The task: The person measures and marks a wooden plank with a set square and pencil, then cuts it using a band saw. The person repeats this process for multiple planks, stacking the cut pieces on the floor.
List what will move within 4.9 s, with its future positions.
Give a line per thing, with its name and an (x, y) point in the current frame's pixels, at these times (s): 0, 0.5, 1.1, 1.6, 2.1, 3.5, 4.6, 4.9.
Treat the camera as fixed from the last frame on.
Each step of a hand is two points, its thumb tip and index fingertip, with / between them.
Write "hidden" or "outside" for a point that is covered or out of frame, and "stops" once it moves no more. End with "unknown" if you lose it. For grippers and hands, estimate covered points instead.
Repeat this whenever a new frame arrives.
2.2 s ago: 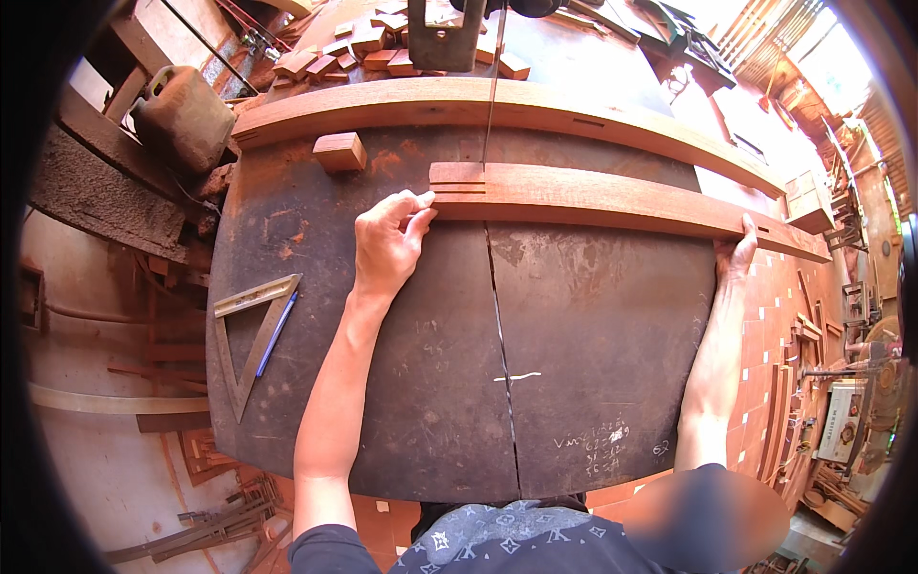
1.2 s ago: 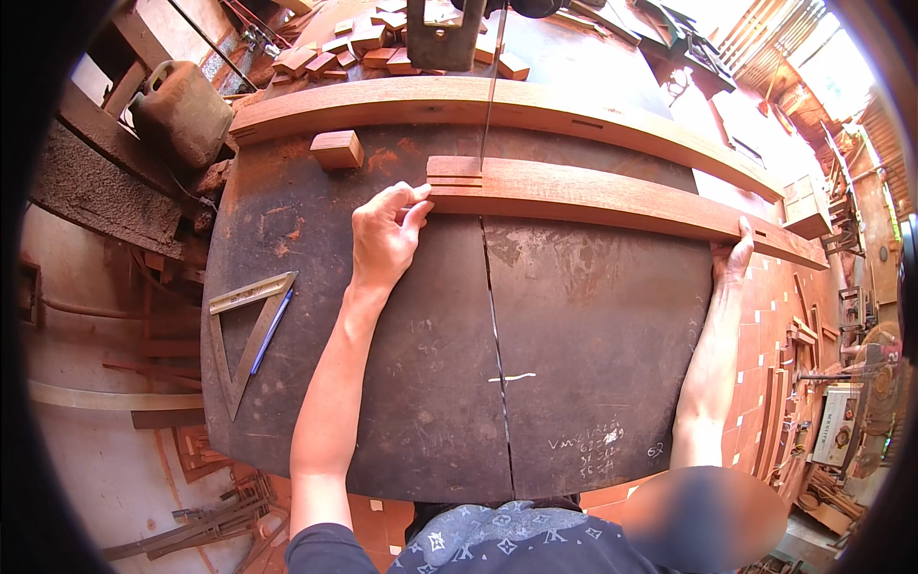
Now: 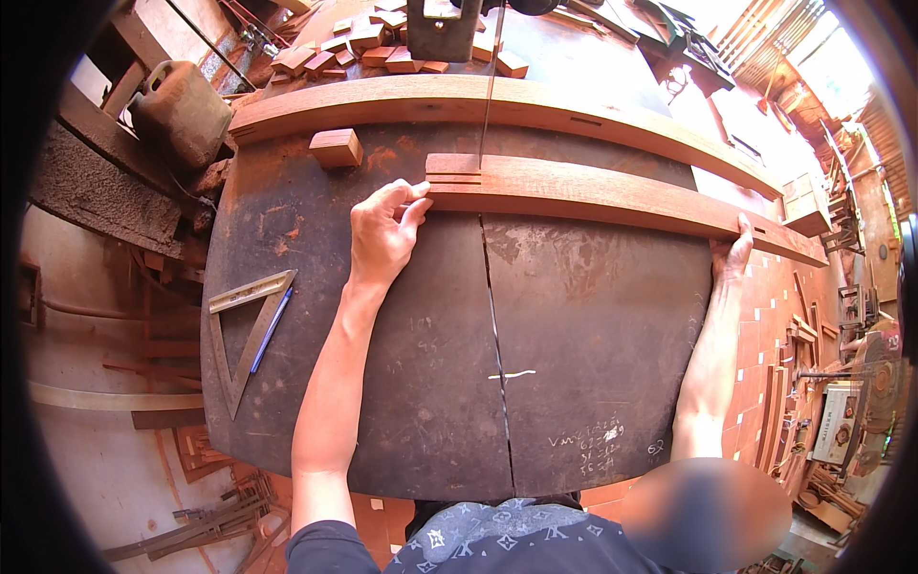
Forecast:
left hand: (425, 198)/(420, 197) (423, 195)/(420, 192) (421, 194)/(412, 201) (428, 195)/(419, 193) (449, 200)/(446, 197) (451, 188)/(448, 189) (446, 182)/(445, 186) (445, 183)/(445, 186)

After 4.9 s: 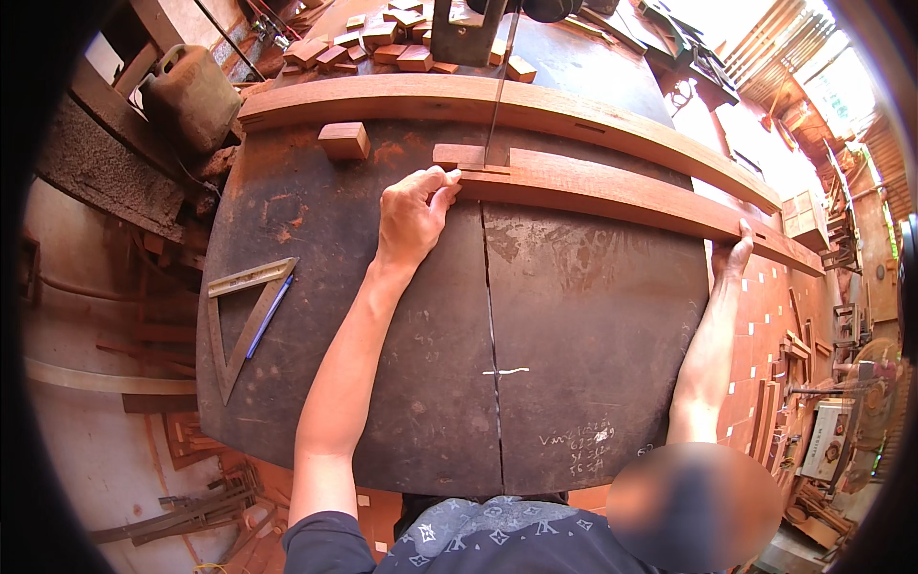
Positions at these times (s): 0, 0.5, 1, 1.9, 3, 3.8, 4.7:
long wooden plank with notched end: (643, 198) (645, 197) (654, 201) (667, 299) (741, 330) (789, 386) (828, 380)
left hand: (449, 181)/(449, 184) (452, 181)/(451, 183) (449, 176)/(443, 184) (499, 395)/(490, 383) (713, 452)/(720, 449) (673, 451)/(665, 455) (705, 487)/(686, 487)
right hand: (745, 219)/(736, 211) (743, 217)/(736, 209) (735, 211)/(724, 203) (713, 255)/(700, 262) (717, 304)/(698, 291) (669, 366)/(676, 372) (702, 489)/(693, 500)

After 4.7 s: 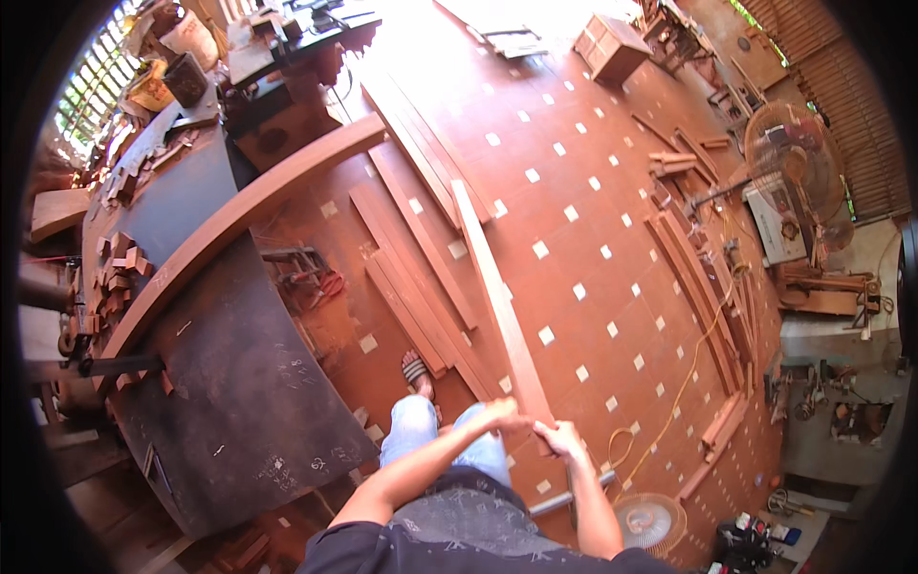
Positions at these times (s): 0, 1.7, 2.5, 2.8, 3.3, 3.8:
long wooden plank with notched end: (502, 309) (441, 129) stops
long wooden plank with mortise slot: (222, 224) (222, 224) (207, 271) (227, 252) (350, 213) (401, 238)
left hand: (532, 422)/(513, 428) (478, 376)/(476, 380) (467, 340)/(462, 343) (442, 312)/(441, 316) (352, 238)/(372, 234) (383, 238)/(396, 240)
right hand: (533, 423)/(541, 432) (492, 226)/(502, 212) (343, 172)/(335, 146) (378, 163)/(376, 140) (571, 160)/(563, 136) (616, 156)/(609, 136)

